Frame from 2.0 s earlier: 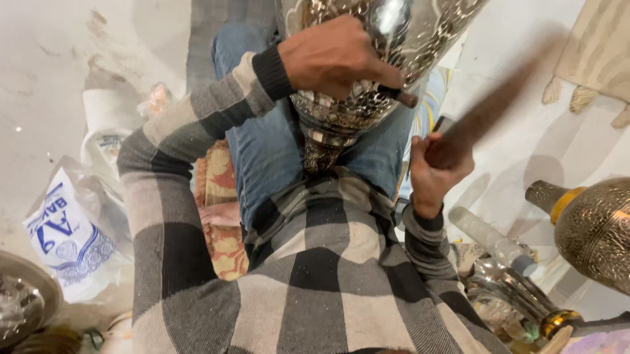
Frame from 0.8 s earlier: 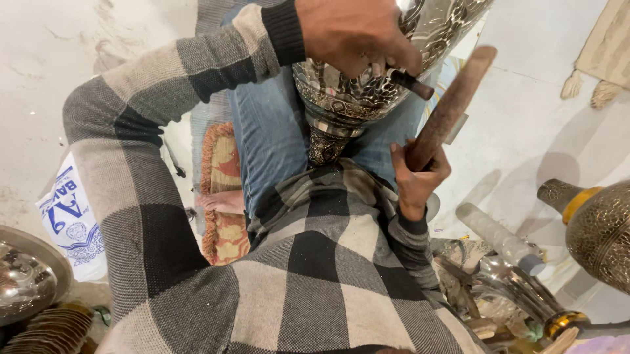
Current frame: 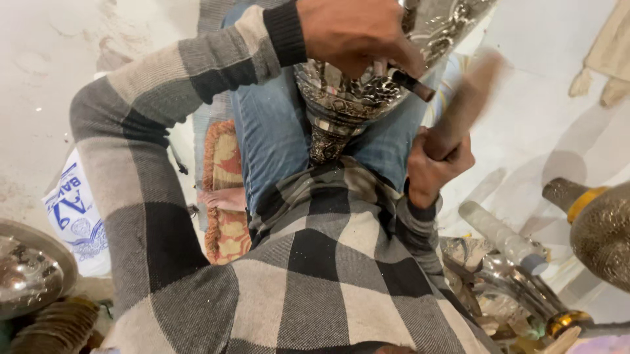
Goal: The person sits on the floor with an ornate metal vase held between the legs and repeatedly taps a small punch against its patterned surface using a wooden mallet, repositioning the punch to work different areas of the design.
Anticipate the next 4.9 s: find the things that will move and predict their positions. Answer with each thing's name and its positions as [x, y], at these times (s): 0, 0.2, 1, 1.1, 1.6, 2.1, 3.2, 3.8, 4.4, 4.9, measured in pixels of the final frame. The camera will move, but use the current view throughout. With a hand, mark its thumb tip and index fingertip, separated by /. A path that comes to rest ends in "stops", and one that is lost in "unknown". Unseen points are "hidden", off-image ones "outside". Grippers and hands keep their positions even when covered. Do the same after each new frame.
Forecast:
wooden mallet stick: [467, 104] [472, 80] [452, 107] [490, 151] [500, 168] [441, 112] [430, 141] [394, 72] [346, 38] [302, 55]
small metal punch: [408, 84] [415, 80] [415, 87] [416, 87] [417, 89] [416, 87] [344, 29] [308, 70] [305, 67] [314, 75]
left hand: [363, 50]/[411, 68] [374, 51]/[419, 68] [383, 61]/[422, 72] [379, 61]/[419, 70] [388, 64]/[417, 69] [397, 68]/[423, 74] [350, 48]/[353, 24] [314, 65]/[308, 46] [308, 63]/[312, 44] [301, 75]/[312, 51]
right hand: [425, 129]/[436, 130] [420, 130]/[430, 133] [425, 131]/[440, 140] [423, 128]/[437, 139] [420, 131]/[436, 136] [414, 130]/[421, 138] [378, 153]/[390, 149] [407, 125]/[422, 104] [391, 85]/[378, 24] [383, 85]/[372, 31]

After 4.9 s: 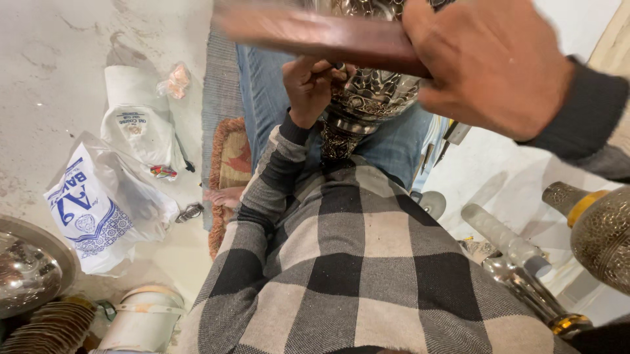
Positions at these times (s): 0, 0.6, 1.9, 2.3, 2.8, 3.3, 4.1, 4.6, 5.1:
wooden mallet stick: [340, 39] [321, 41] [331, 35] [336, 34] [346, 22] [338, 33] [328, 43] [341, 29] [326, 2]
small metal punch: [339, 67] hidden hidden hidden [330, 58] [336, 63] [327, 57] [321, 53] [315, 44]
left hand: [324, 67]/[340, 41] [324, 57]/[345, 46] [329, 50]/[352, 47] [326, 55]/[349, 46] [331, 46]/[342, 35] [332, 45]/[347, 39] [316, 41]/[329, 36] [328, 43]/[337, 38] [324, 40]/[332, 33]
right hand: [420, 72]/[417, 15] [426, 79]/[431, 34] [433, 79]/[443, 52] [429, 90]/[434, 50] [426, 80]/[426, 43] [430, 82]/[432, 41] [430, 88]/[438, 53] [441, 74]/[427, 35] [395, 54]/outside

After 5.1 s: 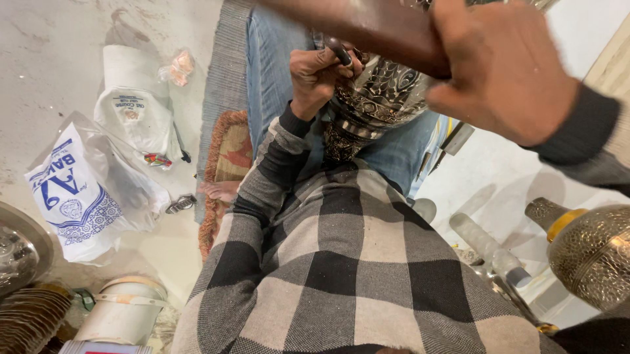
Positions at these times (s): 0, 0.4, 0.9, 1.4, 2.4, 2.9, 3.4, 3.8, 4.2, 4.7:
wooden mallet stick: [369, 22] [347, 29] [346, 29] [360, 42] [414, 23] [373, 16] [357, 23] [402, 20] [387, 26] [374, 30]
small metal punch: [341, 53] [345, 61] [345, 63] [346, 57] [348, 47] [348, 48] [350, 54] [351, 47] [353, 52] [356, 57]
left hand: [349, 50]/[359, 45] [349, 45]/[362, 48] [351, 44]/[364, 46] [348, 49]/[361, 54] [352, 44]/[362, 23] [348, 45]/[363, 34] [351, 42]/[363, 32] [356, 44]/[364, 36] [355, 41]/[366, 40] [354, 43]/[367, 43]
right hand: [428, 78]/outside [438, 82]/[451, 38] [443, 81]/[448, 33] [445, 93]/[451, 43] [460, 74]/[462, 29] [433, 65]/[437, 1] [431, 79]/[445, 22] [445, 75]/[460, 27] [451, 78]/[471, 37] [456, 81]/[472, 62]

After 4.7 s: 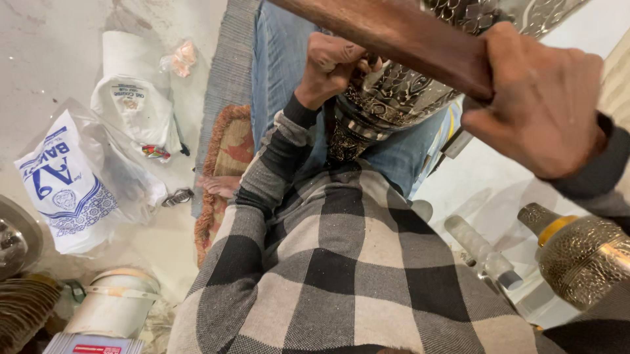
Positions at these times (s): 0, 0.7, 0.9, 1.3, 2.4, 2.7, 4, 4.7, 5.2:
wooden mallet stick: [394, 34] [388, 35] [378, 45] [459, 44] [435, 19] hidden [438, 30] [417, 35] [416, 39]
small metal punch: [371, 60] [375, 45] [376, 41] [379, 32] [380, 44] [381, 45] [385, 49] [384, 62] hidden
left hand: [370, 45]/[384, 47] [372, 52]/[381, 56] [369, 53]/[376, 42] [378, 42]/[385, 14] [376, 50]/[390, 28] [379, 48]/[391, 26] [384, 51]/[397, 37] [377, 50]/[390, 58] [371, 50]/[391, 56]
right hand: [472, 91]/[491, 73] [459, 97]/[479, 69] [468, 102]/[483, 75] [458, 105]/[480, 78] [491, 70]/[501, 31] unknown

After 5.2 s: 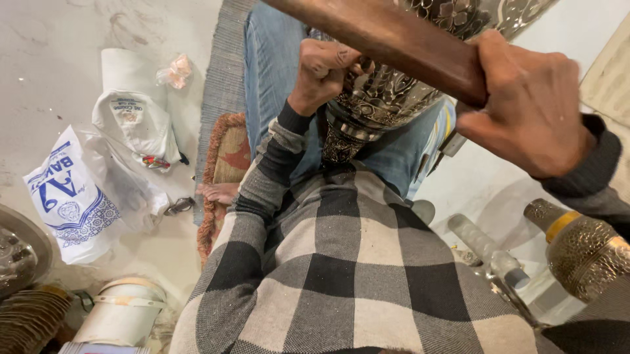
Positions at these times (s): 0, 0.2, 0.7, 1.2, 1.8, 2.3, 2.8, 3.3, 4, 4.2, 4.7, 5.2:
wooden mallet stick: [389, 37] [384, 41] [389, 47] [432, 43] [454, 65] [474, 57] [419, 48] [448, 48] [426, 44] [419, 50] [422, 53] [420, 58]
small metal punch: hidden hidden hidden [332, 28] [373, 57] [377, 59] [379, 65] [382, 60] [388, 63] hidden hidden hidden
left hand: [352, 52]/[370, 56] [357, 51]/[366, 64] [355, 53]/[373, 54] [342, 47]/[349, 22] [370, 59]/[379, 39] [357, 67]/[385, 49] [360, 64]/[385, 43] [362, 61]/[390, 46] [366, 60]/[395, 53] [367, 57]/[394, 53] [364, 61]/[388, 59] [366, 61]/[396, 56]
right hand: [467, 101]/[481, 67] [469, 101]/[485, 69] [467, 105]/[480, 74] [449, 100]/[477, 76] [435, 118]/[457, 102] [496, 103]/[517, 58] [486, 109]/[507, 51] [474, 96]/[501, 63] [489, 103]/[512, 65] [479, 103]/[502, 63] [471, 117]/[501, 94] [468, 128]/[492, 106]

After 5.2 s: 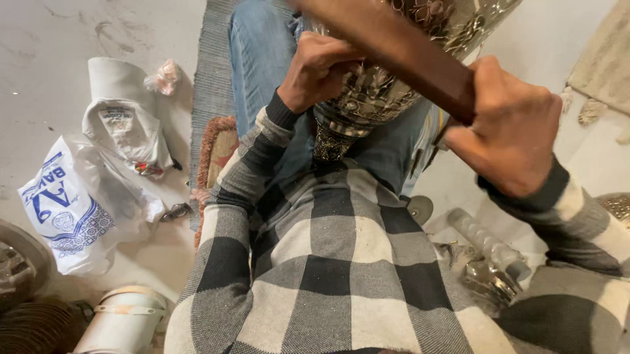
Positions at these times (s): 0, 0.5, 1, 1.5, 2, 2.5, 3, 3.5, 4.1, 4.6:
wooden mallet stick: [394, 47] [401, 46] [536, 47] [438, 46] [415, 53] [458, 64] [488, 60] [462, 74] [420, 63] [435, 62]
small metal punch: hidden hidden [371, 59] [375, 66] [374, 68] [379, 73] [378, 0] [394, 58] [382, 65] [386, 62]
left hand: [343, 54]/[372, 47] [344, 54]/[370, 54] [347, 56]/[371, 45] [352, 54]/[377, 51] [344, 58]/[375, 53] [347, 55]/[382, 55] [366, 31]/outside [371, 51]/[395, 44] [368, 47]/[398, 43] [369, 46]/[401, 39]
right hand: [446, 115]/[468, 92] [442, 112]/[469, 93] [436, 111]/[452, 102] [444, 131]/[468, 108] [428, 124]/[451, 113] [420, 128]/[438, 116] [394, 131]/[410, 127] [411, 133]/[430, 123] [457, 126]/[477, 111] [466, 126]/[488, 110]

